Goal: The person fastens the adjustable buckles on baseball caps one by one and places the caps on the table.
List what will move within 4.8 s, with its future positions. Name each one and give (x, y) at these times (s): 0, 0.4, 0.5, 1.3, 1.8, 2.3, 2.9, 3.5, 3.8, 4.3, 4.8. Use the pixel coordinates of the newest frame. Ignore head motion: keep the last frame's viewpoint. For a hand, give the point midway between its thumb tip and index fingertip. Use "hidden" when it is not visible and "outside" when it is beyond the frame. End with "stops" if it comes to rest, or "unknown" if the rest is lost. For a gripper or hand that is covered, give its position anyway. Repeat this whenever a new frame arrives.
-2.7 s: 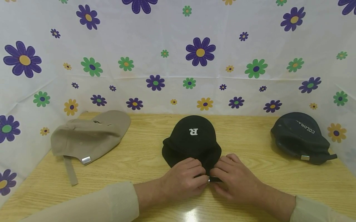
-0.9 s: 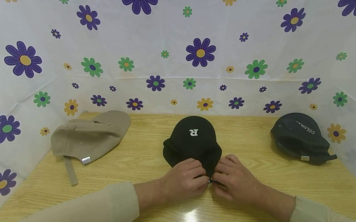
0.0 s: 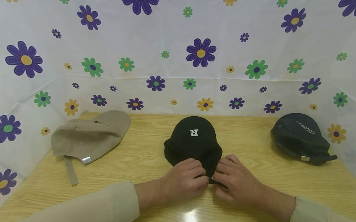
right hand: (209, 178) (212, 179) (212, 179) (202, 178) (203, 177) (204, 178) (206, 179) (209, 180) (210, 180) (213, 181) (215, 181)

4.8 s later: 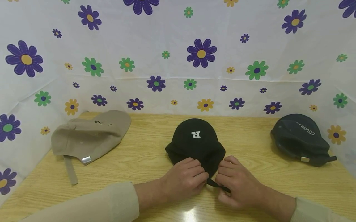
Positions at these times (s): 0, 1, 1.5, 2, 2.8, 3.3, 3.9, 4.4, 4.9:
left hand: (198, 172) (197, 172) (200, 176) (201, 177) (203, 177) (202, 177) (201, 179) (199, 179) (184, 180)
right hand: (215, 182) (215, 182) (203, 179) (203, 179) (206, 179) (205, 178) (206, 177) (202, 169) (195, 168)

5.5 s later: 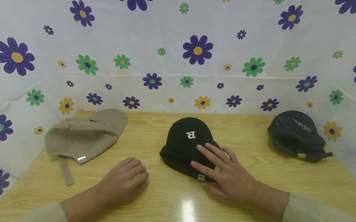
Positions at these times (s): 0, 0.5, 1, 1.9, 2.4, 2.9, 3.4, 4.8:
black baseball cap with white R: (190, 147) (190, 147) (190, 146) (208, 143) (228, 137) (239, 134) (242, 133) (244, 134)
beige baseball cap: (85, 135) (85, 135) (86, 135) (87, 136) (89, 137) (94, 138) (107, 139) (139, 145)
left hand: (143, 172) (113, 155) (107, 152) (110, 152) (112, 153) (116, 154) (128, 158) (158, 170)
right hand: (191, 170) (191, 167) (189, 168) (212, 155) (227, 148) (239, 144) (242, 144) (215, 158)

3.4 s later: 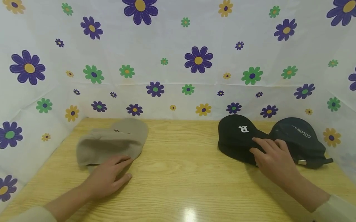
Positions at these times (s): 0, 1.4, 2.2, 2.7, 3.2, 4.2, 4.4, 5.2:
beige baseball cap: (111, 144) (143, 150) (168, 153) (178, 154) stops
left hand: (131, 163) (161, 175) (178, 188) (187, 187) (174, 180) (179, 192) stops
right hand: (243, 150) (217, 164) (199, 172) (194, 179) (195, 179) (185, 181) (183, 183) (180, 188)

